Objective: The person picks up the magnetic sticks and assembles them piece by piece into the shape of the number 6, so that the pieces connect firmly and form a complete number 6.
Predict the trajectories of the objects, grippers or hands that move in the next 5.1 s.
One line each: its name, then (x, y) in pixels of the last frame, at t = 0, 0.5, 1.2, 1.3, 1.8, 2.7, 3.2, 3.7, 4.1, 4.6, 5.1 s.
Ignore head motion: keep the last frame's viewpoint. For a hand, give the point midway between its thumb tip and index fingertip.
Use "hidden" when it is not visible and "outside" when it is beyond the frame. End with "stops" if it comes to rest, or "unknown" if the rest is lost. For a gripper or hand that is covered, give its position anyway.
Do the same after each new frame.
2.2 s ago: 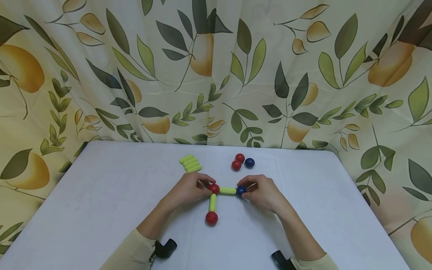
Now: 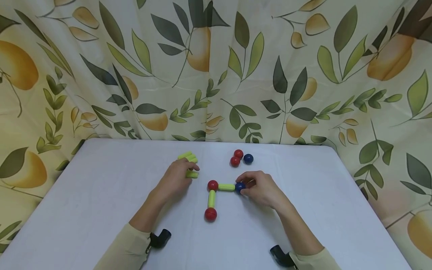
yellow-green magnetic stick: (192, 174) (190, 178) (194, 181) (195, 183) (195, 206) (208, 232) stops
left hand: (203, 176) (202, 180) (206, 184) (206, 185) (207, 203) (217, 227) stops

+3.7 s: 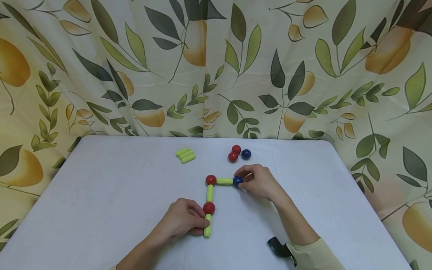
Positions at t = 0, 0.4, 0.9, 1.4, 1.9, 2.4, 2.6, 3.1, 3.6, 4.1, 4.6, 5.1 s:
left hand: (215, 221) (216, 221) (216, 221) (215, 221) (211, 211) (214, 183) (218, 180) stops
right hand: (245, 181) (245, 181) (245, 181) (244, 180) (245, 180) (245, 181) (245, 181) (245, 181) (245, 181) (248, 177) (248, 165) (244, 157)

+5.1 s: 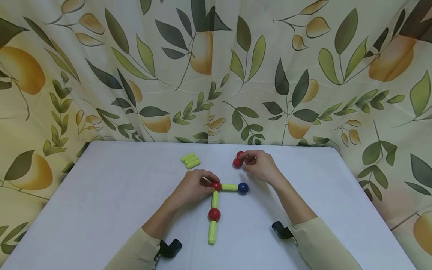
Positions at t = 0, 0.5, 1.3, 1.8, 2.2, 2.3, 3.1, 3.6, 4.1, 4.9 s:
red magnetic ball: (238, 163) (239, 169) (241, 172) (250, 174) (249, 183) (248, 185) (229, 220) (223, 238) (216, 245) (211, 247)
right hand: (249, 163) (248, 167) (248, 170) (257, 173) (255, 181) (254, 184) (235, 219) (228, 237) (221, 245) (217, 245)

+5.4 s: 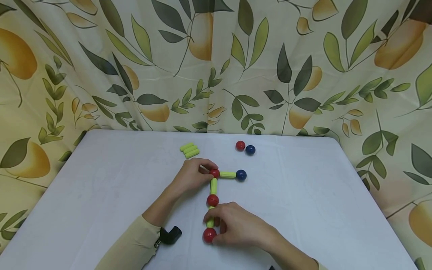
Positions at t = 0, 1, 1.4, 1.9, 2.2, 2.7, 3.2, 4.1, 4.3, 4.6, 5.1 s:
left hand: (223, 173) (223, 172) (223, 173) (223, 173) (223, 173) (223, 173) (217, 168) (200, 160) stops
right hand: (215, 232) (218, 232) (217, 231) (224, 222) (237, 200) (252, 172) (247, 173) stops

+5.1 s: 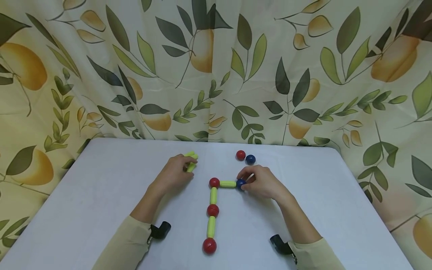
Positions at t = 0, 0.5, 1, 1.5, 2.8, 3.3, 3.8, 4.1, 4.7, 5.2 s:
yellow-green magnetic stick: (192, 167) (193, 167) (194, 170) (200, 177) (229, 205) (231, 211) (233, 211) (232, 210) (229, 212) (228, 211)
left hand: (203, 169) (203, 167) (202, 170) (208, 177) (238, 204) (241, 211) (244, 212) (242, 211) (238, 212) (237, 212)

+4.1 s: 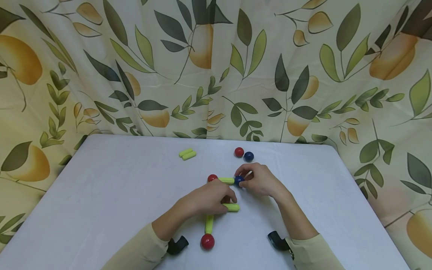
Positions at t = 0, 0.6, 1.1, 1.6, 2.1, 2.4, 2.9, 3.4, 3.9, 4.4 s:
left hand: (240, 207) (236, 209) (235, 209) (235, 209) (234, 208) (235, 206) (217, 183) (200, 170) (197, 159) (198, 158)

